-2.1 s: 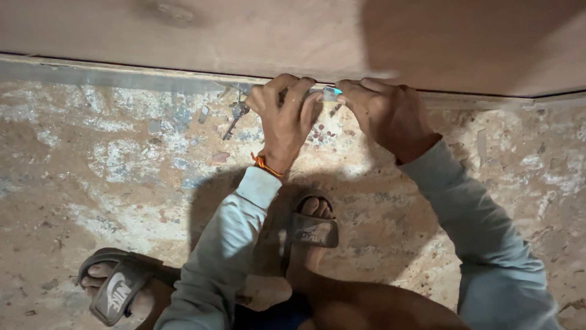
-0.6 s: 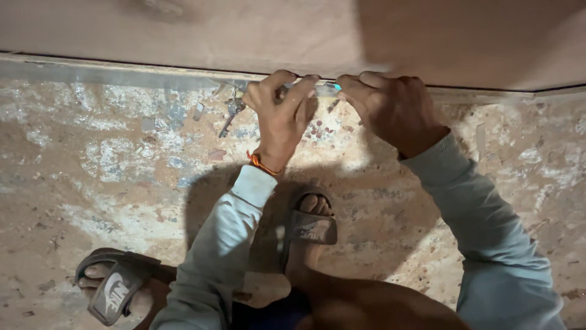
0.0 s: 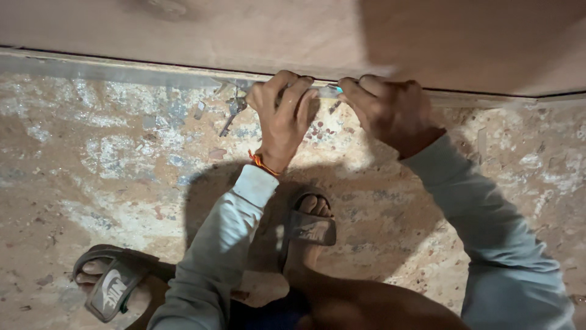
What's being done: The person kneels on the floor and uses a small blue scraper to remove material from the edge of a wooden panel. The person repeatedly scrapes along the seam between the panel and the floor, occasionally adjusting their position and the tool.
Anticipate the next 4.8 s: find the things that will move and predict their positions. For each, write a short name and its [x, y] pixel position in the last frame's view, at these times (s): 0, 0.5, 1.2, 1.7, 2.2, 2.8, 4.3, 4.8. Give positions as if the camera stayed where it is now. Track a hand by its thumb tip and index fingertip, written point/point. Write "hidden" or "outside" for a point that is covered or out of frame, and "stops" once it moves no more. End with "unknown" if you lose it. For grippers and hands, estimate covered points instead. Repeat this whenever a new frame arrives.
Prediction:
left hand: [315, 93]/[309, 81] [317, 94]/[311, 81] [324, 96]/[312, 81] [325, 101]/[309, 82] [315, 98]/[311, 83] [325, 98]/[309, 81] [325, 97]/[315, 82] [318, 97]/[320, 86]
right hand: [344, 95]/[346, 82] [345, 99]/[346, 85] [342, 104]/[347, 84] [343, 102]/[348, 84] [344, 102]/[346, 83] [341, 102]/[343, 84] [358, 95]/[350, 81] [353, 87]/[350, 83]

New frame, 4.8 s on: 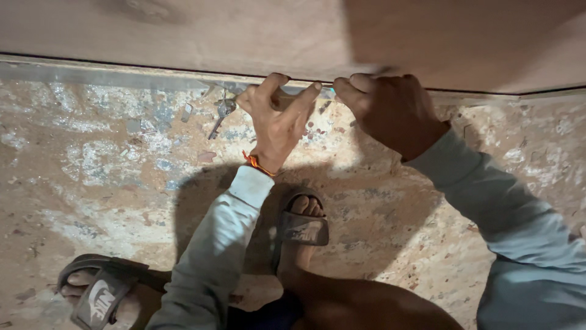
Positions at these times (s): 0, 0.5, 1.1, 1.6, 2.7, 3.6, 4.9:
right hand: [350, 89]/[348, 85] [353, 86]/[344, 79] [353, 91]/[347, 86] [360, 93]/[353, 82] [363, 95]/[358, 88] [363, 92]/[352, 81] [356, 86]/[349, 77]

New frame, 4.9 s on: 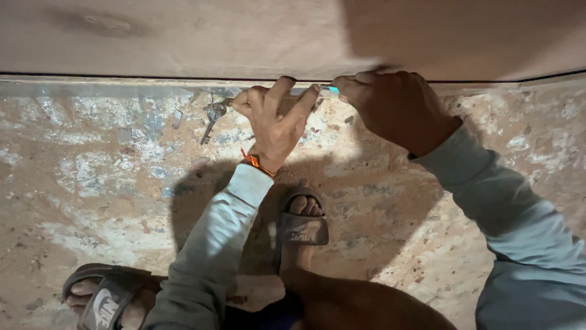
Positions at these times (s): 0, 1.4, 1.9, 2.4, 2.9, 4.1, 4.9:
teal and black pen-like tool: [336, 90] [341, 92] [340, 92] [338, 92] [341, 91] [356, 91] [337, 107]
left hand: [310, 95]/[318, 93] [319, 101]/[307, 84] [324, 100]/[302, 85] [328, 98]/[300, 84] [305, 98]/[269, 83] [300, 94]/[282, 78] [304, 96]/[284, 78]
right hand: [353, 89]/[346, 80] [356, 90]/[353, 85] [352, 93]/[352, 84] [348, 94]/[347, 86] [351, 96]/[348, 83] [367, 97]/[363, 85] [341, 115]/[341, 96]

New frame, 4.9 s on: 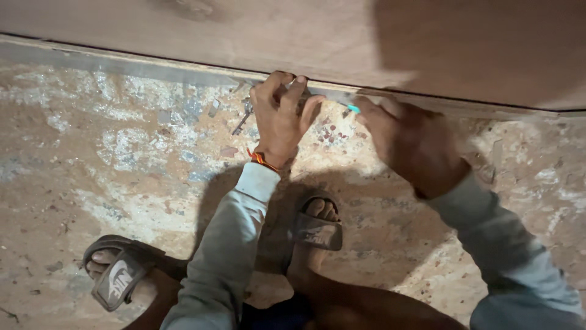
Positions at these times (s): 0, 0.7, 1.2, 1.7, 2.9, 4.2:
teal and black pen-like tool: [355, 109] [346, 94] [346, 92] [347, 91] [366, 111] hidden
left hand: [322, 97]/[304, 79] [325, 102]/[324, 82] [323, 100]/[326, 84] [322, 105]/[326, 85] [319, 96]/[310, 82] [337, 122]/[314, 94]
right hand: [359, 117]/[360, 98] [351, 107]/[350, 86] [354, 101]/[352, 81] [355, 99]/[351, 82] [372, 122]/[367, 103] [291, 220]/[298, 212]

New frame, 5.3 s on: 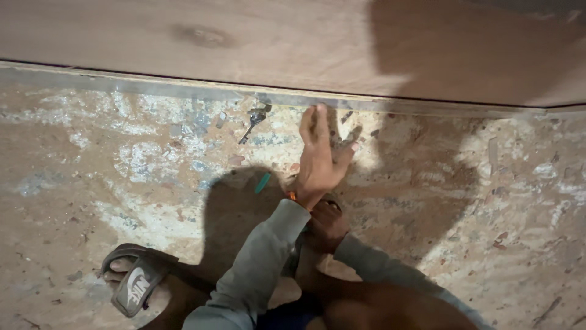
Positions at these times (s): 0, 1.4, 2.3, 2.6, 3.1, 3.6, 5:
left hand: [351, 143]/[312, 103] [320, 104]/[298, 110] [317, 103]/[299, 112] [323, 105]/[301, 109] [332, 103]/[298, 109] [325, 109]/[300, 111] [325, 104]/[301, 109]

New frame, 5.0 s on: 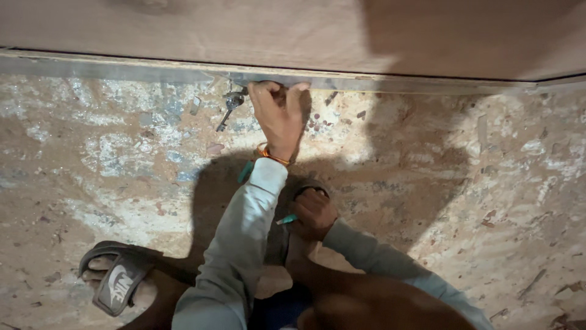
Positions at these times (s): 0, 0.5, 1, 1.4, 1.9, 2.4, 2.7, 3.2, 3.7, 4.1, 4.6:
teal and black pen-like tool: [291, 218] [292, 219] [289, 220] [292, 211] [296, 209] [297, 199] [285, 192] [426, 200] hidden hidden hidden
teal pen cap: [245, 171] [245, 171] [245, 171] [245, 171] [248, 168] [250, 164] [258, 166] hidden hidden hidden hidden
left hand: [303, 84]/[277, 90] [300, 85]/[276, 93] [302, 83]/[274, 89] [304, 80]/[278, 90] [286, 75]/[284, 89] [246, 169]/[249, 144] [263, 174]/[261, 151] [425, 275]/[404, 230] unknown
right hand: [290, 221]/[291, 207] [290, 221]/[291, 209] [289, 221]/[290, 208] [296, 220]/[294, 203] [294, 208]/[297, 201] [298, 204]/[295, 195] [285, 201]/[279, 185] [420, 197]/[423, 148] unknown

